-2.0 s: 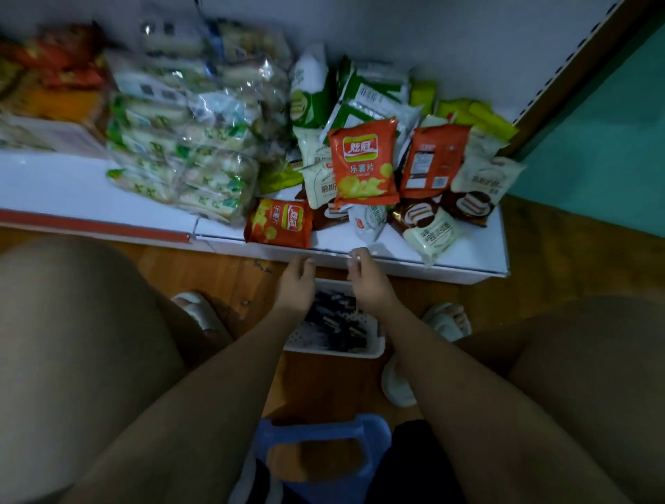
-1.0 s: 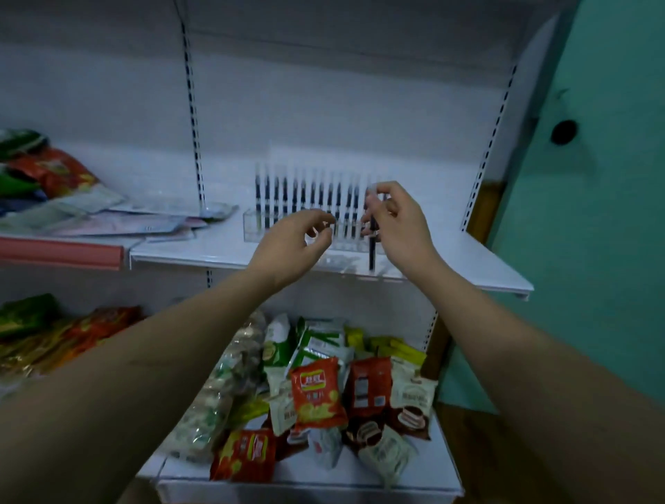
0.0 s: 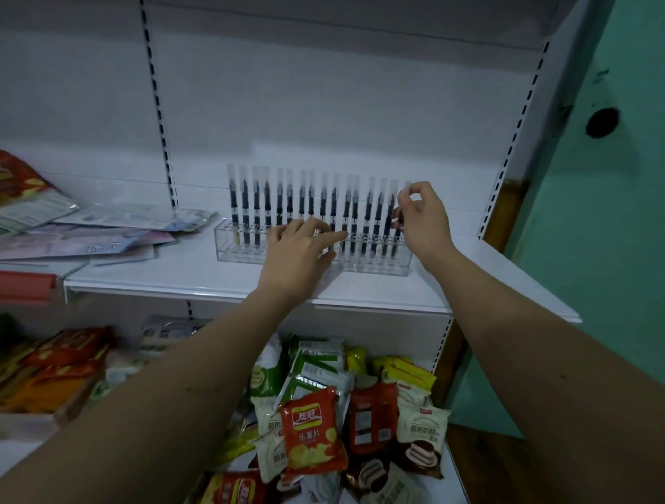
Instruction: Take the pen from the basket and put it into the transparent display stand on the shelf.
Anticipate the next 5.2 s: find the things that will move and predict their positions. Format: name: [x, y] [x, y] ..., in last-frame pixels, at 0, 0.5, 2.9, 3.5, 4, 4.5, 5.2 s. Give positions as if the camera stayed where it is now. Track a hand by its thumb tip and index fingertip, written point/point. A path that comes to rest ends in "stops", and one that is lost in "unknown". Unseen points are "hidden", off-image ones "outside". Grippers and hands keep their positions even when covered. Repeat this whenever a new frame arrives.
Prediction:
black pen with clear cap: hidden hidden hidden outside outside [230, 380] [232, 183]
left hand: [329, 248]/[342, 229] [327, 240]/[329, 217] outside outside [232, 482]/[242, 471] [188, 331]/[207, 327] [237, 235]/[216, 206]
right hand: [404, 190]/[400, 199] [401, 232]/[419, 219] outside outside [281, 489]/[272, 502] [227, 325]/[222, 342] [240, 140]/[237, 136]

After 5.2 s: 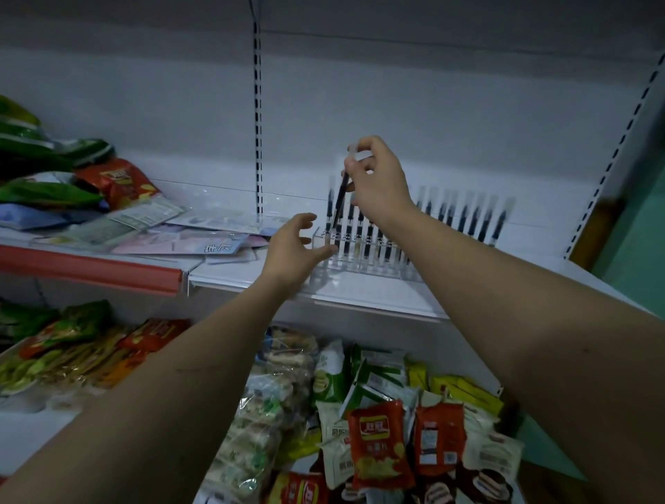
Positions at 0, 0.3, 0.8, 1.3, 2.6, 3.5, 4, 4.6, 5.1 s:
black pen with clear cap: [342, 194] [335, 198] [333, 197] [331, 217] stops
black pen with clear cap: hidden hidden hidden hidden hidden hidden hidden outside [357, 488]
left hand: [335, 243]/[314, 214] [325, 250]/[315, 223] [324, 250]/[315, 223] [328, 251]/[317, 224] [313, 404]/[324, 388] outside outside outside [323, 458]/[326, 446]
right hand: [353, 155]/[349, 151] [344, 156]/[338, 155] [340, 156]/[337, 157] [341, 184]/[334, 184] [343, 430]/[349, 399] outside outside outside [341, 474]/[351, 477]

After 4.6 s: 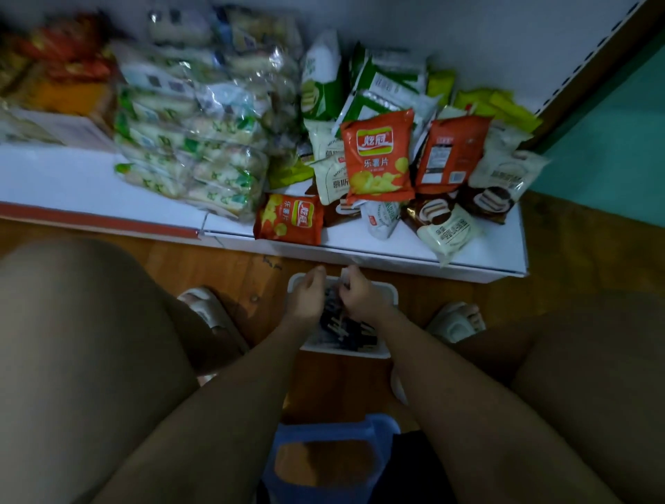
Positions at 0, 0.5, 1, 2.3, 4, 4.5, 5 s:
black pen with clear cap: [344, 283] [341, 177] hidden outside hidden hidden hidden
left hand: [321, 265]/[330, 271] [293, 144]/[303, 140] unknown
right hand: [338, 282]/[339, 282] [319, 162]/[333, 167] unknown

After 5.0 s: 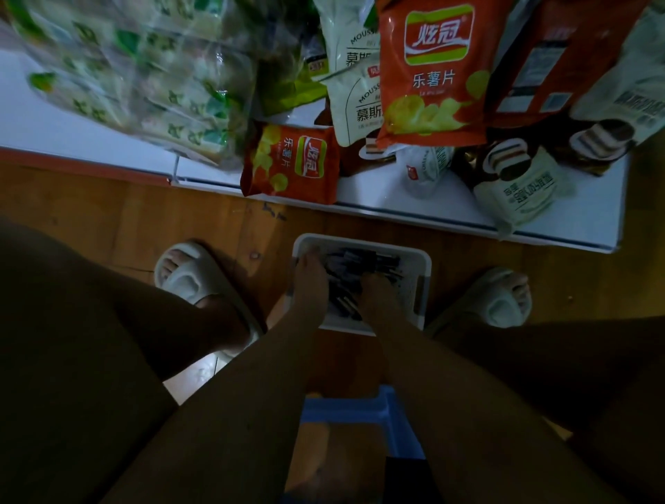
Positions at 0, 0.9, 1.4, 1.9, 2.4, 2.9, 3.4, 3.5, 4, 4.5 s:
left hand: [316, 249]/[325, 255] [312, 192]/[320, 177] unknown
right hand: [359, 288]/[360, 286] [375, 233]/[376, 249] unknown

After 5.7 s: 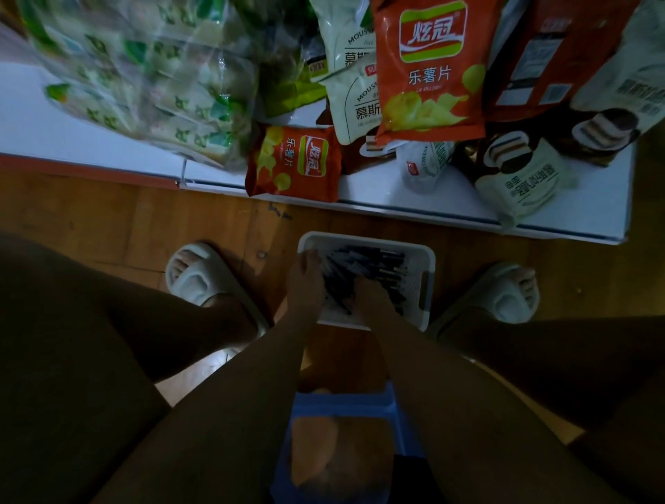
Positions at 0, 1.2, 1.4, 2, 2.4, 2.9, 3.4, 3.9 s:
left hand: [313, 251]/[322, 254] [257, 14]/outside unknown
right hand: [351, 295]/[353, 289] [404, 138]/[395, 198] unknown

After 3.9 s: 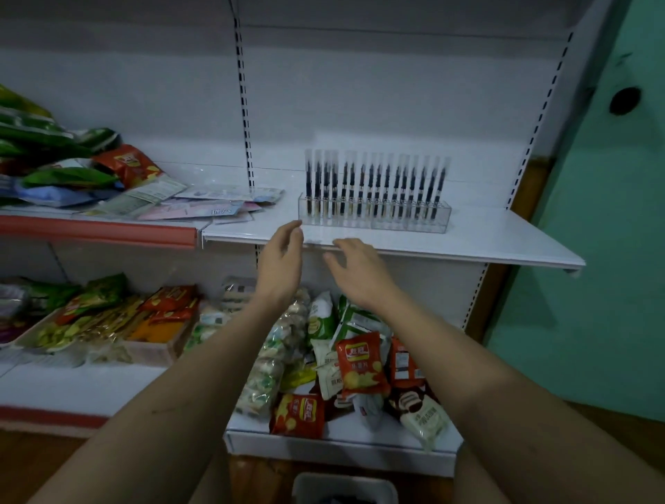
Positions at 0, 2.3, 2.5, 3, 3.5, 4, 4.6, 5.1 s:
black pen with clear cap: hidden hidden [349, 498] [346, 423] [342, 279] [358, 175] [345, 169] [342, 179]
left hand: [298, 227]/[301, 219] [306, 475]/[307, 470] [306, 465]/[310, 460] [316, 386]/[315, 378] [325, 257]/[328, 254] [318, 196]/[298, 178] [328, 212]/[302, 186] [328, 213]/[301, 186]
right hand: [325, 252]/[334, 237] outside [341, 503]/outside [336, 398]/[336, 400] [336, 252]/[337, 267] [361, 153]/[361, 150] [347, 139]/[345, 136] [340, 160]/[338, 159]

